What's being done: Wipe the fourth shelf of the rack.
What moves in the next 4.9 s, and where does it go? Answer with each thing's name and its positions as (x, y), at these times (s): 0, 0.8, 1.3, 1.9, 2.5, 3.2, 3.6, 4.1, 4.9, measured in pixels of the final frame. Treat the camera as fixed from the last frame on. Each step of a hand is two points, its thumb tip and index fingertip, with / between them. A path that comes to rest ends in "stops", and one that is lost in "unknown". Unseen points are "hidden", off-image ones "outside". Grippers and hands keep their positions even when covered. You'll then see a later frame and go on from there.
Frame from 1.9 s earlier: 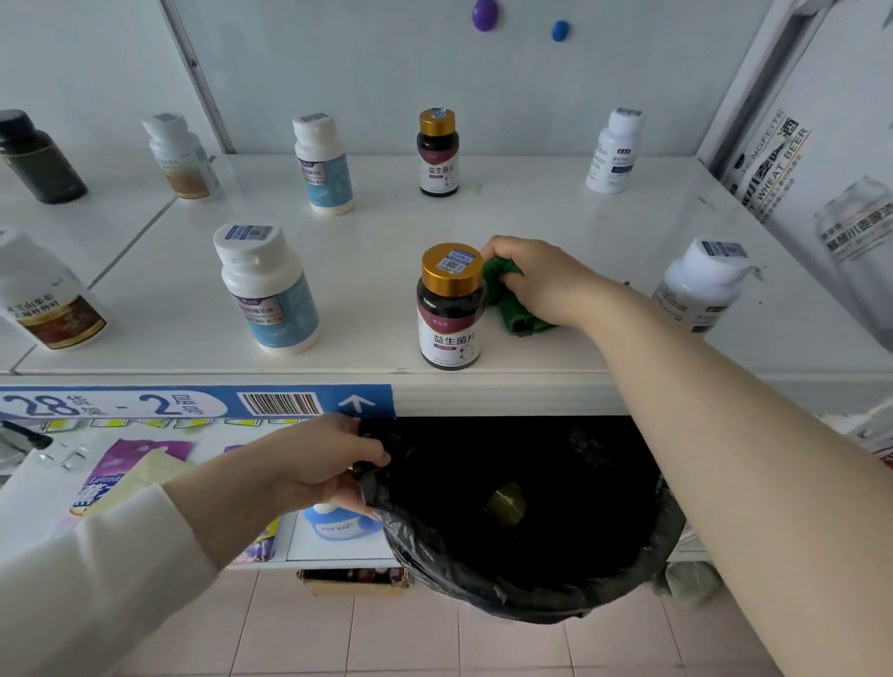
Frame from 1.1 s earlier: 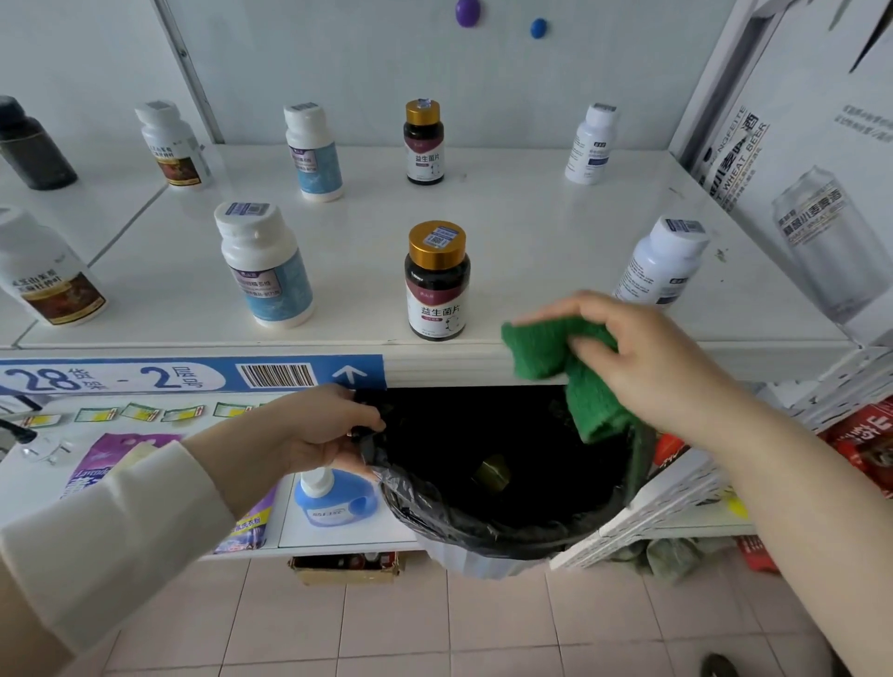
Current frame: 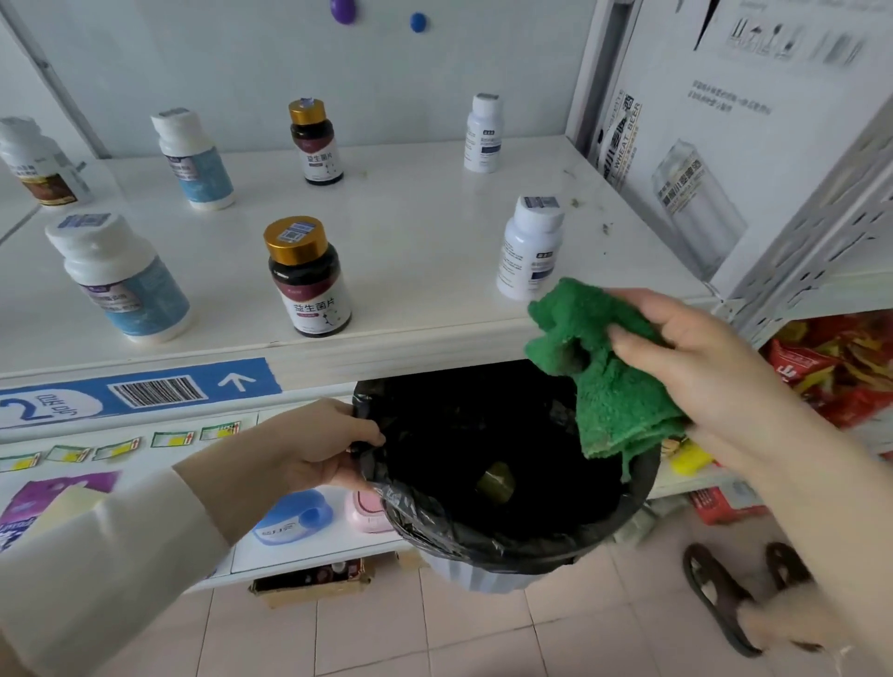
green rag: (600, 366) (625, 153) (584, 167) (571, 213) (618, 210) (636, 343) (637, 274) (593, 357) (629, 415)
trash can with black liner: (502, 470) (611, 445) (604, 411) (601, 436) (599, 447) (596, 448) (596, 448) (590, 447) (584, 468)
left hand: (375, 447)/(388, 440) (475, 437)/(481, 434) (484, 421)/(491, 416) (468, 422)/(482, 415) (465, 427)/(471, 421) (470, 433)/(483, 426) (471, 433)/(484, 426) (464, 429)/(481, 422) (466, 473)/(479, 464)
right hand: (592, 330)/(570, 299) (667, 134)/(646, 107) (612, 155)/(607, 141) (571, 199)/(550, 186) (617, 182)/(610, 163) (626, 310)/(599, 284) (638, 274)/(627, 242) (581, 339)/(559, 317) (614, 373)/(605, 357)

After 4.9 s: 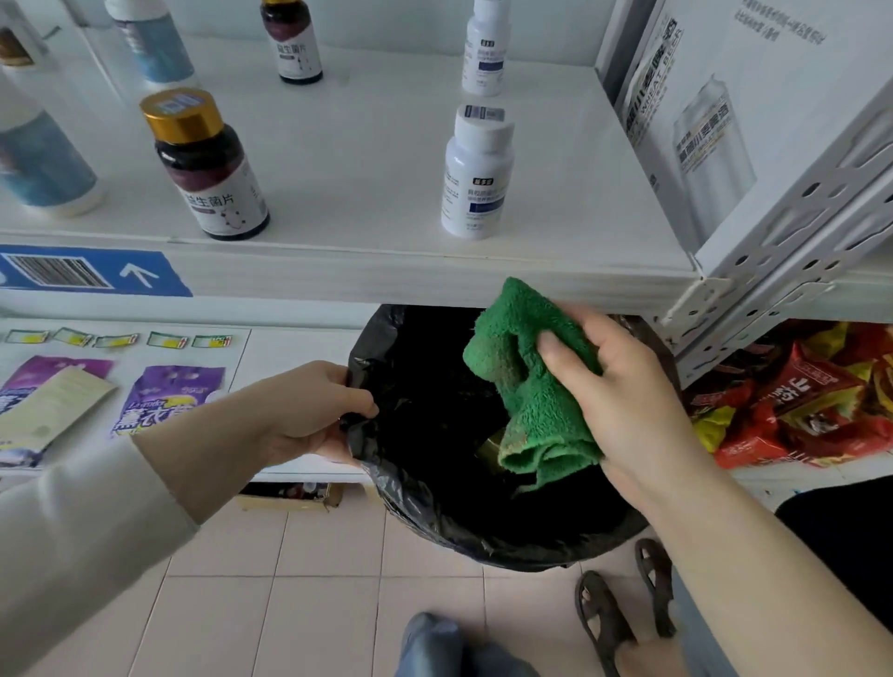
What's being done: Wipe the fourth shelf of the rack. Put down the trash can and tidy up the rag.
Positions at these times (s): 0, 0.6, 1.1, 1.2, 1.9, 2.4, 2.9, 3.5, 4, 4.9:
green rag: (533, 384) (399, 591) outside outside outside outside outside outside outside outside
trash can with black liner: (500, 436) outside hidden hidden hidden outside outside outside outside outside
left hand: (370, 417)/(390, 411) outside outside outside outside outside outside outside outside outside
right hand: (532, 335)/(518, 313) (386, 541)/(371, 529) outside outside outside outside outside outside outside outside

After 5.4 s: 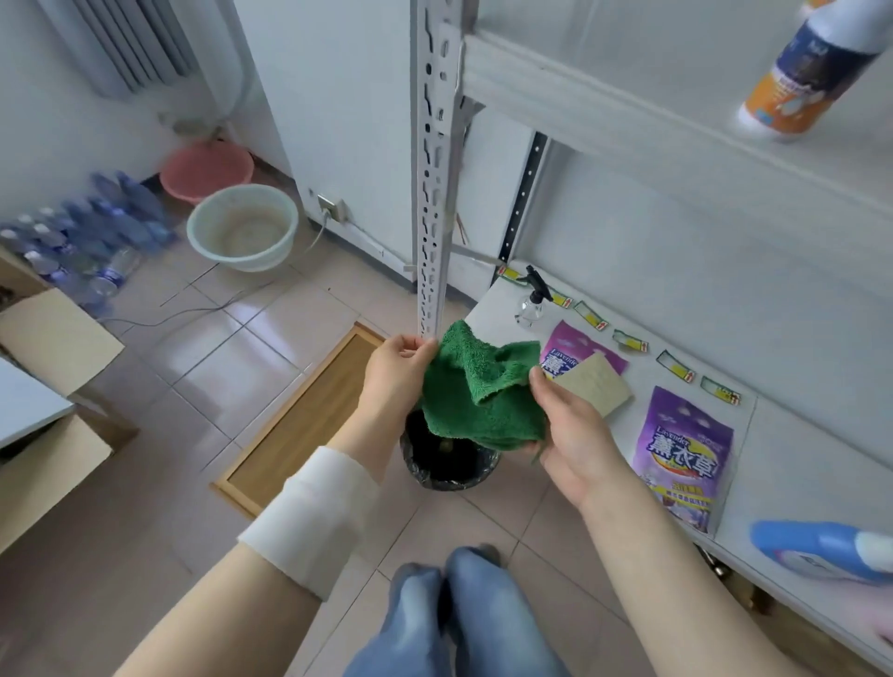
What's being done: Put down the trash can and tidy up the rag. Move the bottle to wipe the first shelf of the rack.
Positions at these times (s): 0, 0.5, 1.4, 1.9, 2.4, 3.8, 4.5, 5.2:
green rag: (481, 388) (496, 382) (499, 373) (505, 349) (550, 297) (634, 48) (689, 7) outside
left hand: (438, 331)/(435, 350) (464, 346)/(471, 355) (502, 297)/(504, 308) (487, 277)/(482, 272) (494, 231)/(500, 218) (700, 67)/(723, 20) (736, 29)/outside outside
right hand: (526, 368)/(501, 369) (536, 355)/(519, 370) (549, 326)/(561, 320) (538, 342)/(526, 345) (593, 302)/(618, 277) outside outside outside

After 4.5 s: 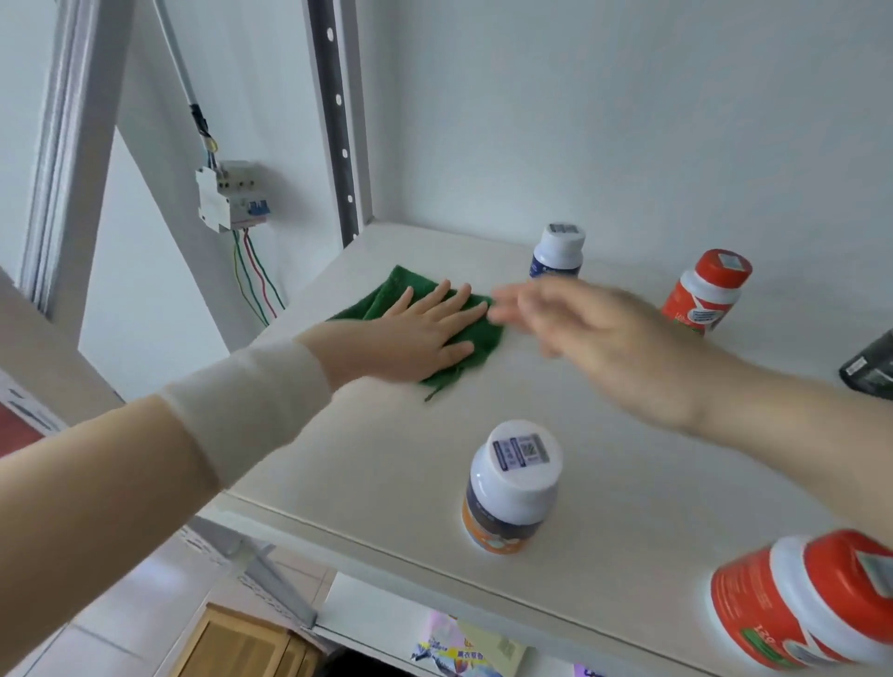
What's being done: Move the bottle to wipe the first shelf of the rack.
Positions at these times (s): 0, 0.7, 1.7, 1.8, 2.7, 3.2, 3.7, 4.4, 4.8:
green rag: (419, 324) (450, 254) (486, 368) (493, 370) (321, 343) (471, 396) (381, 366) (482, 386) (447, 462)
white bottle with navy and orange label: (511, 489) (511, 489) (511, 489) (511, 489) (511, 489) (511, 489) (511, 489) (607, 395) (611, 391)
white bottle with navy and orange label: (557, 257) (550, 276) (551, 271) stops
left hand: (466, 343)/(484, 299) (494, 266)/(501, 240) (516, 415)/(564, 374) (521, 414)/(569, 373) (380, 352)/(399, 308) (494, 447)/(544, 418) (437, 391)/(459, 352) (549, 430)/(583, 394) (475, 520)/(534, 471)
right hand: (501, 294)/(474, 304) (546, 234)/(536, 203) (544, 237)/(537, 204) (544, 237)/(537, 204) (544, 235)/(537, 208) (547, 236)/(541, 212) (525, 237)/(523, 195) (601, 383)/(617, 326) (600, 375)/(633, 313)

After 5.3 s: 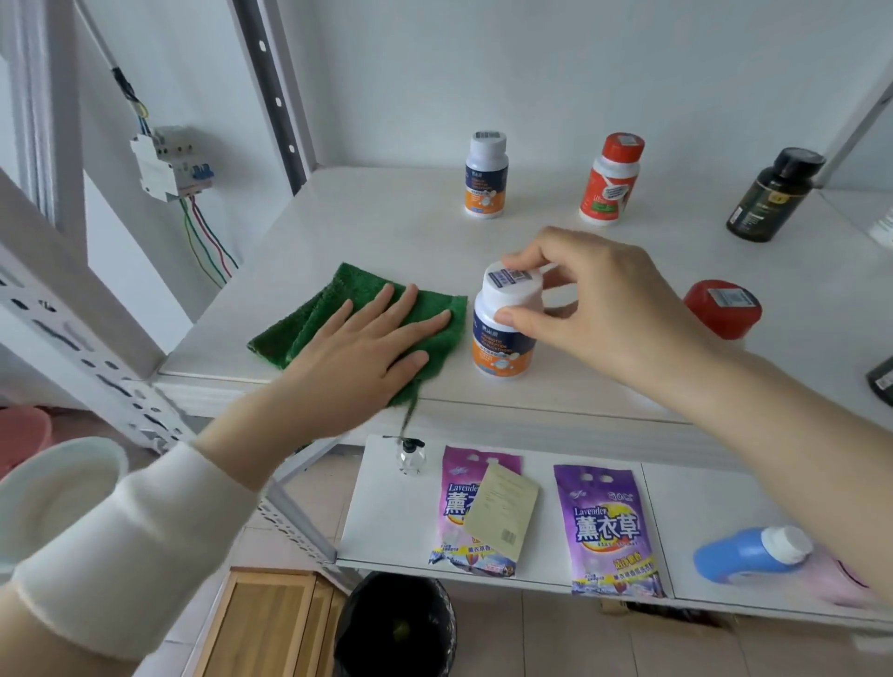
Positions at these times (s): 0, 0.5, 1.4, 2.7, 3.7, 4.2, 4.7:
green rag: (363, 329) (351, 365) (445, 267) (578, 222) (638, 200) (643, 258) (639, 253)
red bottle with red cap: (611, 179) (611, 179) (611, 179) (627, 127) (678, 111) (647, 141) (614, 169)
left hand: (431, 344)/(451, 298) (403, 381)/(420, 370) (463, 276)/(501, 249) (614, 238)/(632, 211) (670, 212)/(692, 195) (666, 289)/(698, 280) (656, 287)/(699, 265)
right hand: (498, 312)/(506, 274) (489, 292)/(500, 265) (658, 195)/(655, 172) (630, 100)/(632, 76) (684, 76)/(694, 49) (654, 112)/(655, 88) (616, 146)/(615, 123)

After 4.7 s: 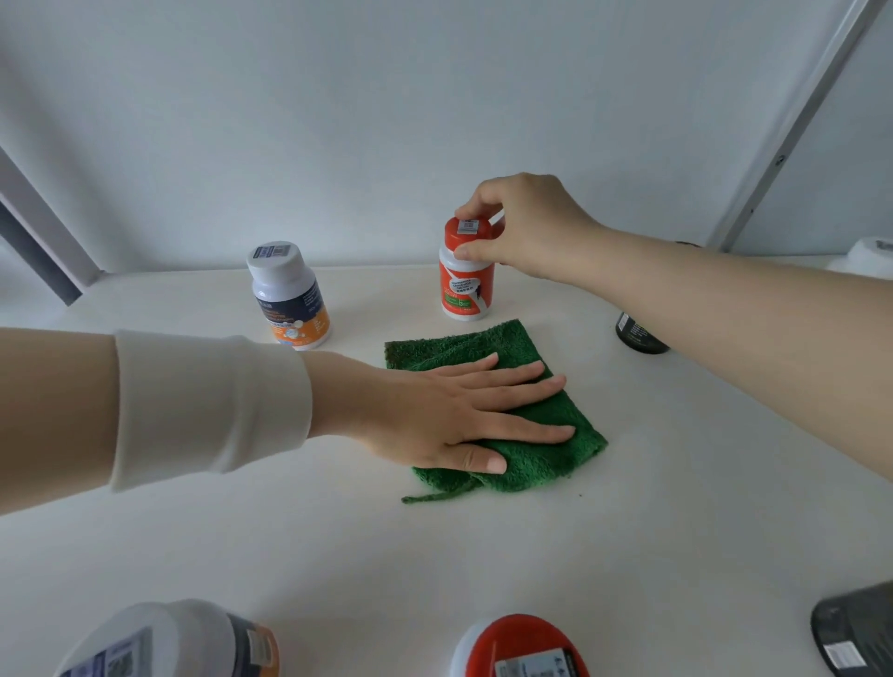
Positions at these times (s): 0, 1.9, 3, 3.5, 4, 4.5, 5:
green rag: (491, 405) (589, 578) outside hidden hidden outside (744, 558)
red bottle with red cap: (519, 650) (800, 566) (671, 583) (516, 661) (517, 653) stops
black bottle with gold label: (855, 634) (855, 634) (855, 634) (855, 634) (855, 634) (880, 598) outside
left hand: (512, 464)/(573, 416) (621, 667)/(701, 608) outside unknown
right hand: (455, 248)/(455, 213) (852, 592)/(876, 464) (677, 588)/(691, 471) outside/(513, 570) outside outside outside

